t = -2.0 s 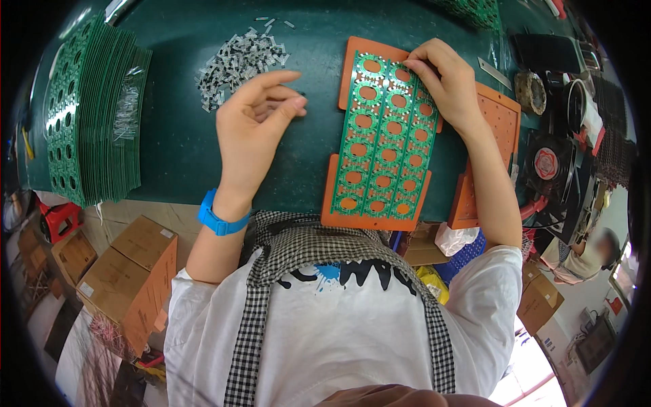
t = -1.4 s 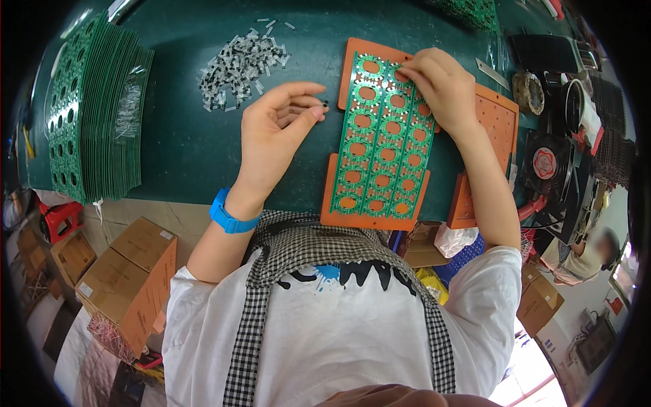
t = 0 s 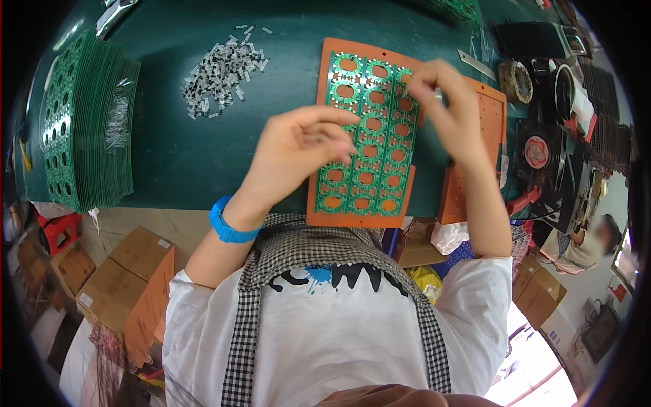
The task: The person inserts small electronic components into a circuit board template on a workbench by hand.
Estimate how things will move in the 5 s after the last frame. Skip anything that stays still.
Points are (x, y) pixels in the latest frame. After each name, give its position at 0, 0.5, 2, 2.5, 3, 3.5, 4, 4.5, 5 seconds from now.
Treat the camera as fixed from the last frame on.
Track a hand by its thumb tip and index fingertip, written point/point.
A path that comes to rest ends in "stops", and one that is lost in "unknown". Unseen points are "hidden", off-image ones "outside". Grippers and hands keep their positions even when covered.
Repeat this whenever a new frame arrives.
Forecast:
small grey and black component: (408, 89) (412, 69) (408, 71) hidden hidden hidden hidden hidden hidden
small grey and black component: hidden hidden hidden (330, 132) (354, 162) (415, 91) (406, 95) (400, 102) hidden
small grey and black component: hidden hidden hidden hidden hidden hidden (261, 100) (317, 140) (372, 143)
left hand: (348, 152)/(359, 127) (319, 116)/(326, 104) (319, 116)/(326, 103) (319, 125)/(319, 103) (344, 162)/(350, 118) (246, 98)/(232, 97) (256, 105)/(253, 106) (304, 134)/(312, 125) (299, 127)/(288, 106)
right hand: (410, 91)/(411, 90) (417, 67)/(418, 65) (417, 71)/(420, 67) (417, 157)/(434, 120) (362, 167)/(365, 151) (421, 95)/(423, 92) (411, 99)/(414, 96) (409, 113)/(408, 96) (378, 146)/(382, 140)

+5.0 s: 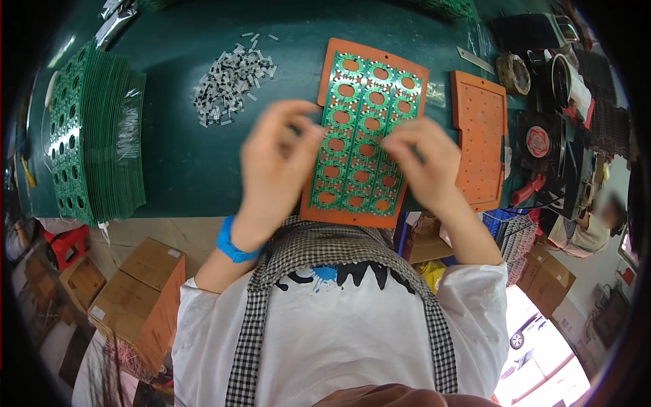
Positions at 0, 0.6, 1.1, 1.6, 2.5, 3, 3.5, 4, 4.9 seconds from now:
small grey and black component: (382, 143) (406, 121) (399, 127) hidden hidden hidden hidden hidden hidden
small grey and black component: hidden hidden (325, 139) (358, 160) (398, 146) hidden hidden hidden hidden
small grey and black component: hidden hidden hidden hidden (339, 158) (377, 176) (393, 170) (389, 174) (394, 166)
left hand: (312, 131)/(300, 111) (242, 107)/(237, 101) (316, 139)/(316, 111) (351, 167)/(360, 135) (331, 151)/(329, 137) (357, 176)/(358, 146) (247, 112)/(243, 108) (276, 120)/(283, 108) (293, 128)/(296, 119)
right hand: (388, 146)/(391, 140) (411, 121)/(416, 117) (405, 133)/(409, 124) (369, 158)/(374, 147) (402, 156)/(404, 145) (382, 180)/(386, 169) (399, 172)/(404, 166) (398, 184)/(397, 175) (396, 167)/(401, 165)

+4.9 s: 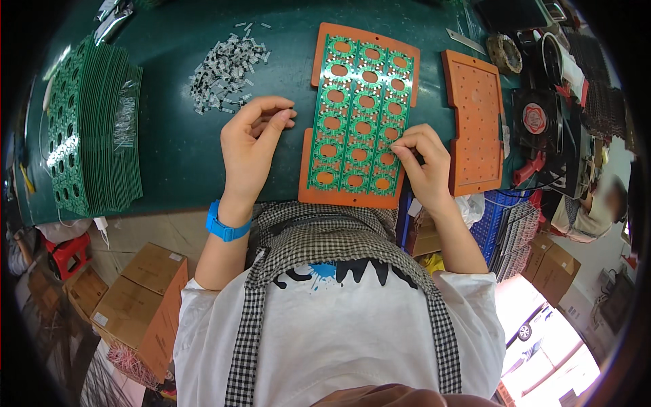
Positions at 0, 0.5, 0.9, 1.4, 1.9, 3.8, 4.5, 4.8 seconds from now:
green circuit board on orange jig: (364, 115) (364, 115) (364, 115) (364, 115) (364, 115) (369, 115) (364, 142) (364, 142)
small grey and black component: (292, 111) (353, 161) (388, 174) (386, 172) (382, 177) hidden hidden hidden
small grey and black component: hidden hidden hidden hidden hidden (267, 90) (310, 94) (302, 87)
left hand: (286, 113)/(289, 104) (341, 164)/(343, 128) (343, 168)/(348, 133) (268, 108)/(269, 92) (268, 117)/(264, 98) (267, 97)/(262, 81) (302, 106)/(307, 87) (299, 100)/(308, 87)
right hand: (393, 148)/(398, 146) (384, 173)/(389, 144) (389, 176)/(392, 169) (391, 173)/(396, 169) (389, 181)/(394, 174) (365, 33)/(362, 29) (318, 89)/(317, 84) (311, 84)/(311, 79)

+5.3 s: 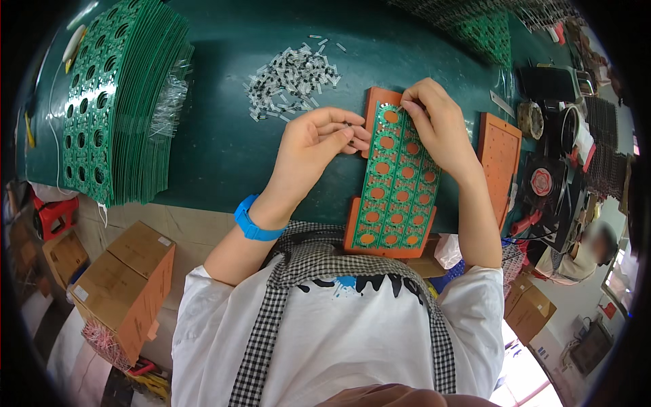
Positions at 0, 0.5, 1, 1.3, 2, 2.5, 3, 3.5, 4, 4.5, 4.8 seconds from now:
small grey and black component: hidden hidden (364, 135) (365, 139) (372, 148) (393, 129) (389, 134) hidden hidden hidden hidden
small grey and black component: hidden hidden hidden hidden hidden hidden hidden hidden hidden (371, 164) (387, 177)
left hand: (349, 129)/(361, 117) (359, 140)/(368, 136) (358, 136)/(365, 132) (358, 141)/(363, 140) (366, 143)/(370, 122) (354, 139)/(363, 129) (357, 144)/(364, 128) (346, 142)/(358, 118) (346, 143)/(356, 128) (370, 162)/(375, 156) (365, 162)/(376, 149)
right hand: (412, 101)/(412, 100) (404, 104)/(408, 99) (402, 103)/(406, 99) (401, 107)/(408, 104) (384, 148)/(385, 138) (400, 129)/(401, 123) (396, 141)/(399, 134) (400, 149)/(402, 144) (393, 158)/(396, 152) (378, 182)/(386, 169) (388, 182)/(394, 175)

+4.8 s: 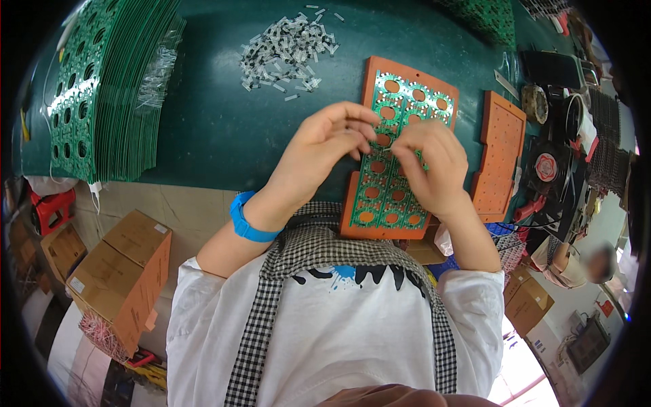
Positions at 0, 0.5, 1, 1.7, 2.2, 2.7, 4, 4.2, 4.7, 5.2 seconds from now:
small grey and black component: hidden (341, 125) (349, 147) (376, 176) (380, 179) (379, 178) hidden hidden hidden hidden
small grey and black component: hidden hidden hidden hidden hidden (322, 128) (385, 194) (375, 200) (374, 200) (368, 205)
small grey and black component: hidden hidden hidden hidden hidden hidden hidden hidden (325, 136) (361, 190)
left hand: (364, 133)/(376, 120) (334, 127)/(337, 105) (340, 150)/(346, 125) (368, 177)/(370, 141) (296, 95)/(293, 88) (312, 135)/(316, 122) (319, 124)/(331, 101) (302, 92)/(303, 80) (318, 136)/(324, 124) (354, 190)/(361, 161)
right hand: (389, 155)/(396, 146) (390, 155)/(395, 150) (386, 155)/(395, 149) (379, 183)/(386, 170) (389, 181)/(390, 177) (386, 180)/(389, 177) (387, 198)/(394, 193) (379, 200)/(384, 195) (378, 201)/(384, 197) (374, 213)/(381, 204)

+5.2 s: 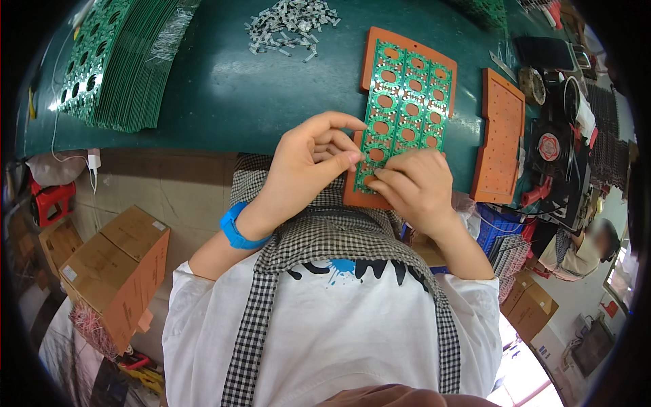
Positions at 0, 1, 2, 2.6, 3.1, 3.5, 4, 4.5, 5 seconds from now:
small grey and black component: (362, 156) (401, 174) (401, 174) (399, 177) hidden hidden hidden hidden hidden
small grey and black component: hidden hidden hidden (377, 153) (397, 175) (409, 148) (404, 152) hidden hidden
small grey and black component: hidden hidden hidden hidden hidden hidden (325, 86) (391, 158) (408, 129)
left hand: (355, 155)/(361, 126) (357, 146)/(363, 119) (368, 152)/(375, 125) (370, 155)/(374, 124) (386, 173)/(396, 142) (300, 66)/(292, 57) (314, 85)/(317, 76) (385, 143)/(390, 114) (315, 69)/(315, 62)
right hand: (377, 187)/(384, 174) (403, 176)/(408, 170) (405, 177)/(409, 171) (402, 185)/(405, 175) (402, 178)/(405, 169) (416, 150)/(418, 146) (409, 155)/(413, 150) (397, 167)/(400, 153) (414, 130)/(421, 126)

